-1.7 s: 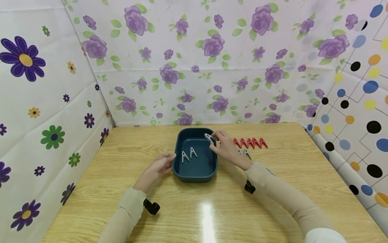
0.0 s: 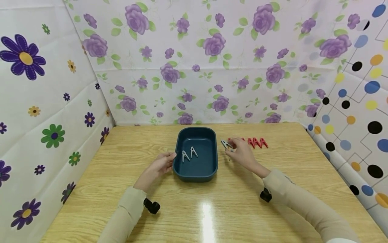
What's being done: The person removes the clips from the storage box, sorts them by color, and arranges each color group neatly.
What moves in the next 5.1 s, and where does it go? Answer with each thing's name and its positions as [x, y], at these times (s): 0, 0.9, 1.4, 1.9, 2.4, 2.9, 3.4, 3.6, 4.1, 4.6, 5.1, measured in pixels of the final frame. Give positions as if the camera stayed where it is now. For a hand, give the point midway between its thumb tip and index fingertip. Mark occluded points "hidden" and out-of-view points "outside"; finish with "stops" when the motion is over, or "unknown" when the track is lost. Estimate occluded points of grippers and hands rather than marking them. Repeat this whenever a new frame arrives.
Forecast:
light gray clothespin: [226, 144] [232, 146] [238, 147] [241, 148] [244, 150] [248, 150] [253, 151] stops
right hand: [224, 146] [230, 147] [234, 149] [238, 151] [241, 151] [245, 152] [248, 153] [250, 153] stops

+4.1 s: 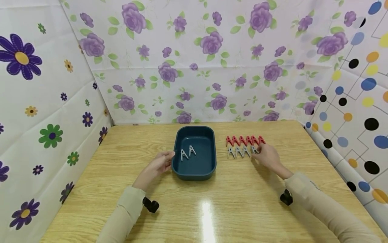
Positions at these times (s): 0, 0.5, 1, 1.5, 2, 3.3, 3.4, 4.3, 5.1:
right hand: [251, 153] [250, 154] [251, 151] [245, 146] [237, 142] [216, 139] [214, 139] [201, 145] [194, 151]

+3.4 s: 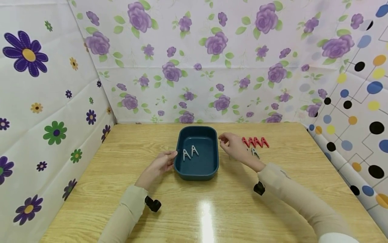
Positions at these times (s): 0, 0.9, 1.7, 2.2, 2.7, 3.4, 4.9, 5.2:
light gray clothespin: [195, 151] [195, 151] [195, 151] [194, 150] [197, 150] [197, 150] [198, 141] [198, 140]
right hand: [217, 140] [203, 145] [196, 151] [194, 151] [194, 152] [196, 155] [197, 144] [198, 143]

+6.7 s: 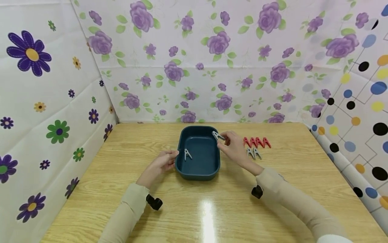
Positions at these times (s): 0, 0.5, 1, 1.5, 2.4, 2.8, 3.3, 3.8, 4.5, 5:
light gray clothespin: [217, 136] [223, 139] [231, 143] [234, 147] [239, 149] [244, 148] [247, 149] [252, 149] [262, 150] [265, 151]
right hand: [215, 139] [221, 142] [229, 146] [231, 149] [236, 151] [239, 150] [243, 151] [248, 152] [257, 151] [260, 154]

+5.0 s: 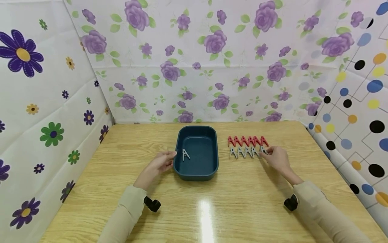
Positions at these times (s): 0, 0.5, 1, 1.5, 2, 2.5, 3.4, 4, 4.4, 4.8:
right hand: [258, 154] [259, 156] [254, 144] [233, 143] [212, 142] [202, 141] [189, 156] [182, 158] [181, 156] [185, 157]

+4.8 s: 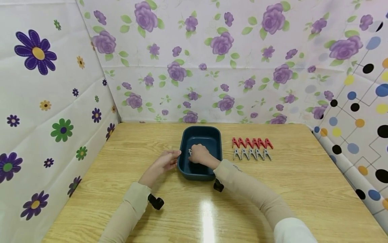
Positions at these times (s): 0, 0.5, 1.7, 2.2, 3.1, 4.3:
light gray clothespin: [190, 152] [193, 150] [199, 144] [201, 145] [210, 143] [227, 142]
right hand: [189, 157] [192, 154] [197, 146] [199, 147] [208, 146] [224, 144]

